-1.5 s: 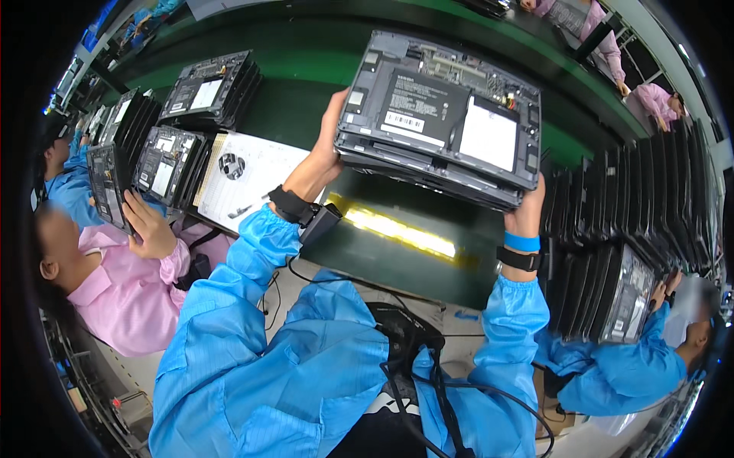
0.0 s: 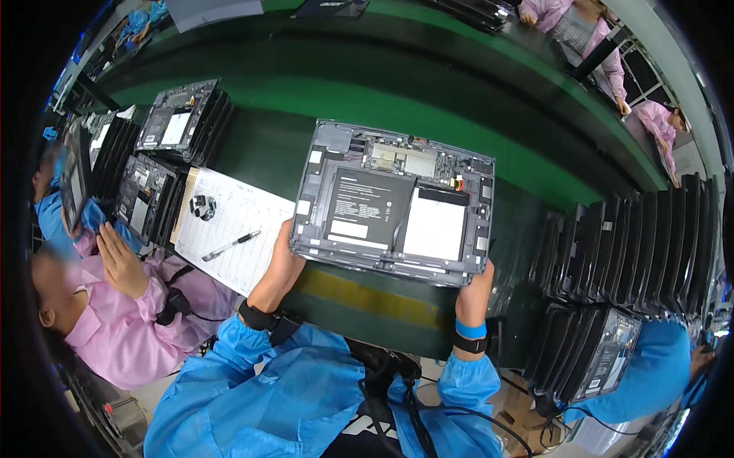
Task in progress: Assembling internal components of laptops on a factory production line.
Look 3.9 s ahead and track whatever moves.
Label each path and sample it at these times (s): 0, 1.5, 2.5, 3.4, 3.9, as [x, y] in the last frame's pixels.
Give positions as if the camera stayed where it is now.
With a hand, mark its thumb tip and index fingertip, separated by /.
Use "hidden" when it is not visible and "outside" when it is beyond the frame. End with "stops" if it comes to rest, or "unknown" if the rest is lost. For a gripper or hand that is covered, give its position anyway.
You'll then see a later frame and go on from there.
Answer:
left hand: [290, 216]/[316, 210] [384, 256]/[403, 223] unknown
right hand: [466, 252]/[458, 243] [448, 213]/[446, 188] [448, 213]/[445, 187] [449, 208]/[445, 184] [457, 206]/[457, 186]

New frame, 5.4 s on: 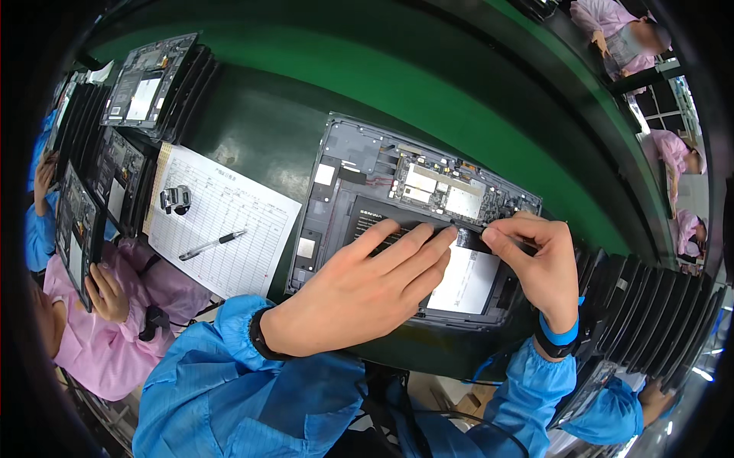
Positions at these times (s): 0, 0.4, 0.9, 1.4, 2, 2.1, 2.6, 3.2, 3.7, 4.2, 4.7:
black tweezers: [505, 236] [501, 234] [495, 189] [472, 250] [547, 303] [501, 368] [446, 372] [469, 328] stops
left hand: [409, 291]/[437, 255] [407, 289]/[439, 252] [411, 289]/[445, 251] [410, 287]/[443, 251] [381, 277]/[446, 246] [383, 319]/[450, 296] [407, 375]/[427, 362] [412, 345]/[434, 325] stops
right hand: [488, 237]/[491, 231] [487, 232]/[489, 228] [464, 217]/[488, 199] [478, 235]/[476, 218] [508, 308]/[525, 263] [481, 364]/[495, 340] [430, 376]/[436, 366] [466, 328]/[470, 322] [465, 328]/[469, 321] [463, 327]/[469, 322] [469, 328]/[474, 321]

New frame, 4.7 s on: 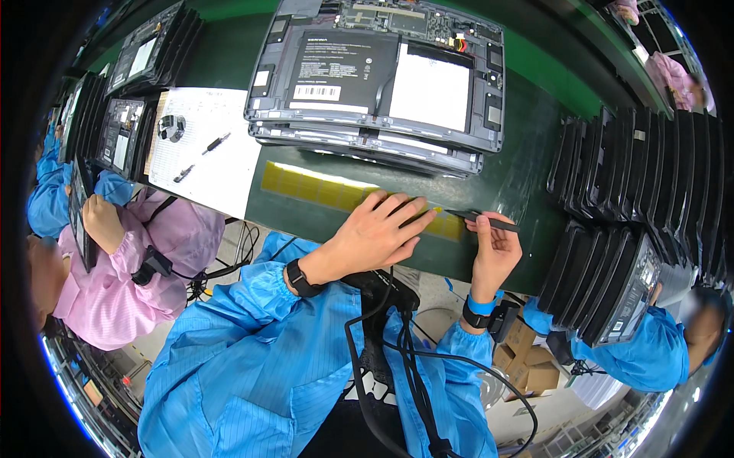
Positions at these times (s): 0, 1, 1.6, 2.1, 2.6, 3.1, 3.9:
black tweezers: [482, 219] [479, 219] [483, 227] [484, 226] [474, 223] [489, 244] [444, 291]
small piece of yellow tape: hidden hidden hidden [433, 213] [419, 213] [412, 230] [368, 232]
right hand: [479, 218]/[484, 212] [475, 217]/[480, 212] [484, 224]/[488, 219] [481, 224]/[484, 219] [468, 223]/[473, 216] [490, 246]/[496, 238] [437, 314]/[459, 287]

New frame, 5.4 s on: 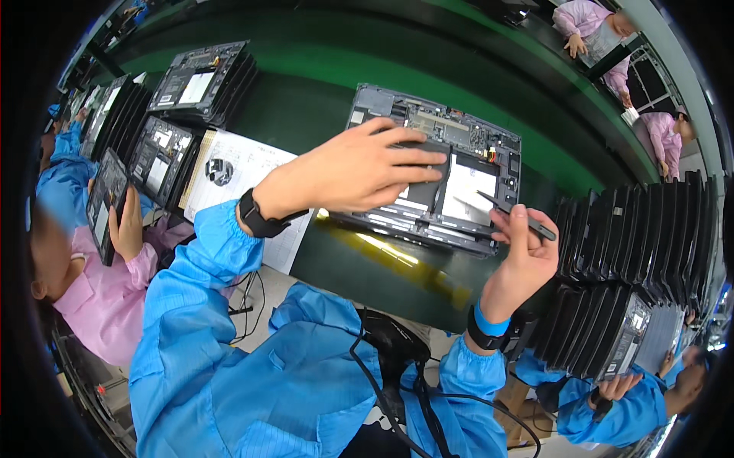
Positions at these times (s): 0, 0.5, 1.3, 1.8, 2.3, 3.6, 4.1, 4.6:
open laptop chassis with battery: [438, 156] [438, 156] [438, 156] [438, 156] [438, 156] [438, 156] [433, 161] [437, 135]
black tweezers: [516, 216] [495, 204] [525, 267] [444, 343] [470, 293] [533, 304] [534, 210] [534, 183]
small piece of yellow tape: hidden [450, 184] [447, 181] [445, 179] [445, 179] [445, 179] [441, 180] [451, 154]
left hand: [399, 185]/[436, 172] [392, 193]/[442, 191] [393, 210]/[444, 195] [392, 335]/[410, 321] [411, 313]/[435, 288] [364, 280]/[377, 264] [346, 161]/[338, 120] [362, 127]/[344, 101]
right hand: [517, 208]/[527, 209] [495, 198]/[507, 200] [512, 264]/[524, 254] [427, 341]/[436, 331] [466, 292]/[466, 287] [543, 295]/[534, 292] [522, 193]/[517, 186] [524, 172]/[518, 175]

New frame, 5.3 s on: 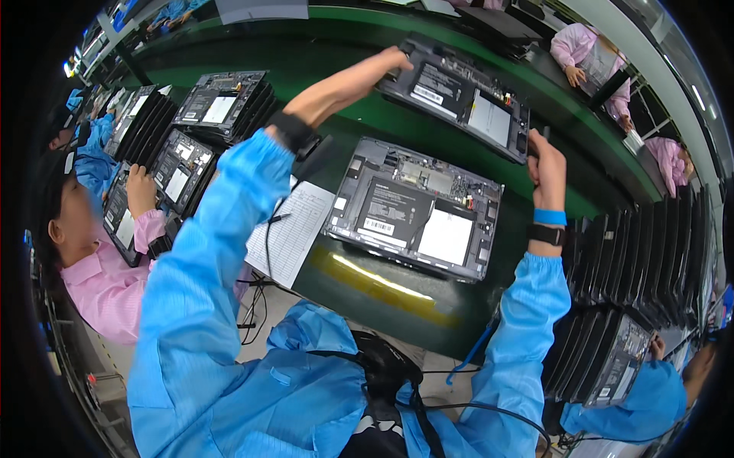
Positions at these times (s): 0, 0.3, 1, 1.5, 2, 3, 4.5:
open laptop chassis with battery: [456, 98] [447, 119] [362, 89] stops
black tweezers: [545, 135] [509, 141] [471, 231] [452, 199] [446, 200] [483, 236] [463, 245]
left hand: [401, 67]/[406, 60] [408, 97]/[416, 103] [401, 260]/[422, 229] [401, 257]/[421, 221] [401, 245]/[413, 220] [443, 219]/[443, 214] [441, 225]/[443, 219]
right hand: [534, 131]/[529, 150] [502, 135]/[499, 150] [464, 233]/[471, 226] [435, 210]/[449, 202] [432, 212]/[442, 202] [463, 219]/[466, 198] [460, 229]/[461, 212]

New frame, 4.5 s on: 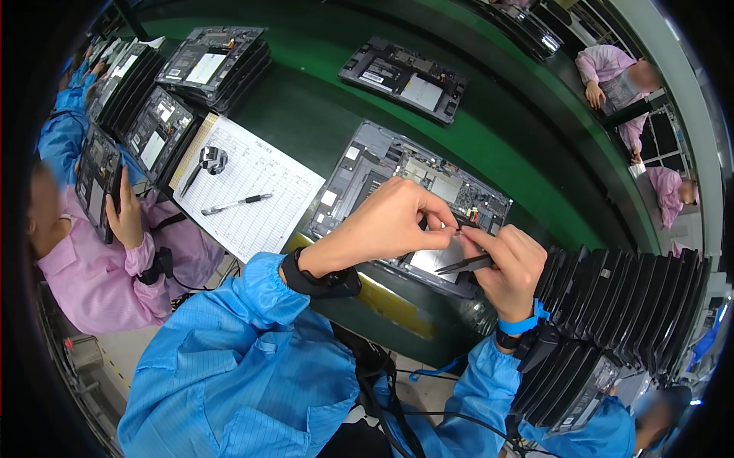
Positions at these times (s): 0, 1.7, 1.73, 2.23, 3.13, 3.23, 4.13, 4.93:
black tweezers: [464, 264] [454, 242] [455, 243] [505, 256] [470, 304] [470, 290] [457, 227] [452, 224]
left hand: [445, 237]/[447, 228] [442, 236]/[443, 230] [442, 235]/[442, 229] [436, 207]/[438, 195] [423, 297]/[447, 278] [424, 285]/[448, 263] [402, 258]/[425, 226] [400, 258]/[421, 228]
right hand: [464, 244]/[470, 229] [458, 251]/[467, 231] [462, 253]/[470, 234] [492, 253]/[500, 255] [455, 307]/[469, 290] [464, 292]/[474, 277] [443, 238]/[451, 209] [457, 240]/[467, 220]

